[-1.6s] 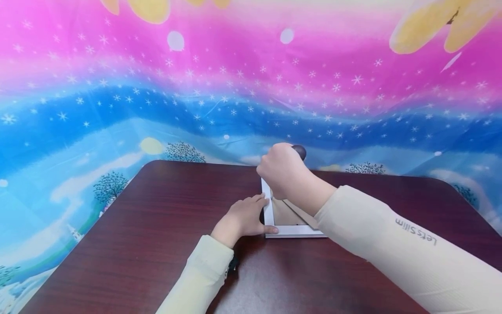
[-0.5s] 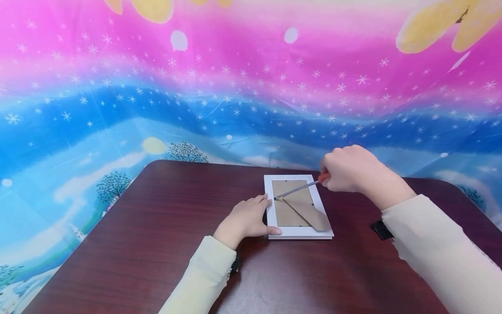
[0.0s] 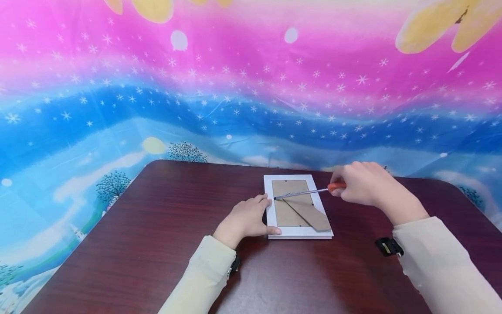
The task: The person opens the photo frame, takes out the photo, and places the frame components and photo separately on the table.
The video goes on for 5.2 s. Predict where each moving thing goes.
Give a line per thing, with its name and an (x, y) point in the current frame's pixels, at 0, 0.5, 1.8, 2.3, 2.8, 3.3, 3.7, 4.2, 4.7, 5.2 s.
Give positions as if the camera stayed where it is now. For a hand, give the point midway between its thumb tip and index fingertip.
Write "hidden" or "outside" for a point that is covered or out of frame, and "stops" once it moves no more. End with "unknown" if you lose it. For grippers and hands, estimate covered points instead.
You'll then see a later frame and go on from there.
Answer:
orange-handled screwdriver: (326, 188) (330, 197) (334, 204) (350, 199) (362, 196) stops
right hand: (336, 192) (339, 200) (343, 208) (358, 202) (367, 199) stops

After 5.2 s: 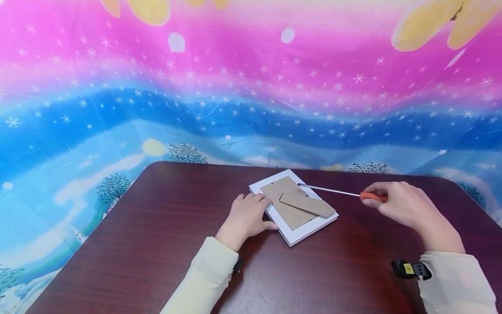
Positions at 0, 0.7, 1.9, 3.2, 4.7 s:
left hand: (277, 214) (280, 219) (269, 206) (264, 210) (273, 220)

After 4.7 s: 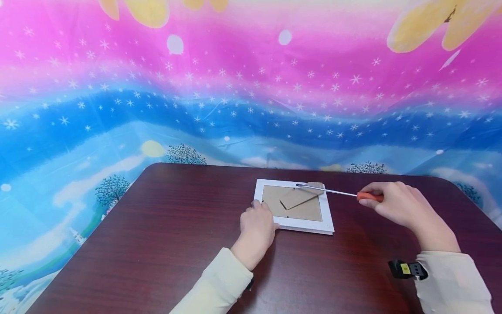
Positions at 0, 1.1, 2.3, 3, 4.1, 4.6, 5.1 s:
orange-handled screwdriver: (355, 195) (349, 196) (322, 205) (319, 205) (316, 192) (303, 185) (285, 185)
left hand: (272, 220) (269, 210) stops
right hand: (362, 198) (356, 200) (331, 207) (327, 208) (329, 196) (321, 184) (307, 179)

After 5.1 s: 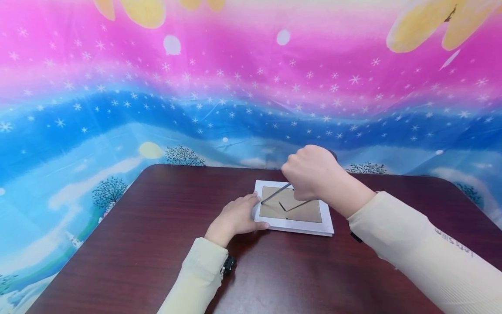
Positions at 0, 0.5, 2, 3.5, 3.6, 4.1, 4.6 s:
white photo frame: (292, 206) (292, 206) (292, 207) hidden hidden (291, 208) (280, 213)
orange-handled screwdriver: (284, 188) (275, 192) (313, 188) (278, 186) (275, 187) (267, 193) (267, 144)
right hand: (306, 181) (296, 184) (327, 191) (296, 179) (293, 178) (272, 174) (259, 173)

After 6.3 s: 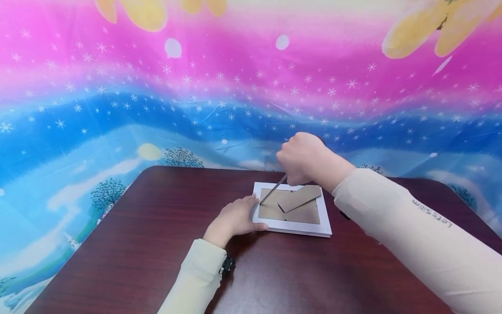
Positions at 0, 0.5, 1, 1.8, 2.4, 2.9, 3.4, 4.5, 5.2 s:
orange-handled screwdriver: (282, 180) (265, 192) (270, 141) (268, 140) (275, 185) (298, 182) (305, 185) (282, 186) (269, 184)
right hand: (298, 171) (271, 174) (262, 170) (262, 168) (290, 171) (314, 180) (316, 186) (299, 177) (281, 164)

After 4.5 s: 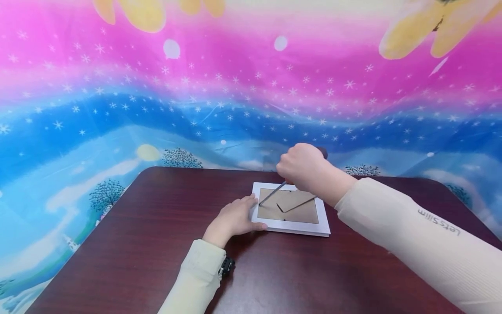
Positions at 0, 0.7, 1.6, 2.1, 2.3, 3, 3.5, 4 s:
white photo frame: (289, 208) (288, 208) (279, 213) (289, 208) stops
orange-handled screwdriver: (281, 186) (268, 184) (267, 144) (281, 178) (291, 178) (310, 189) (313, 200) (317, 208)
right hand: (298, 177) (280, 164) (264, 165) (293, 170) (304, 173) (326, 190) (328, 204) (328, 214)

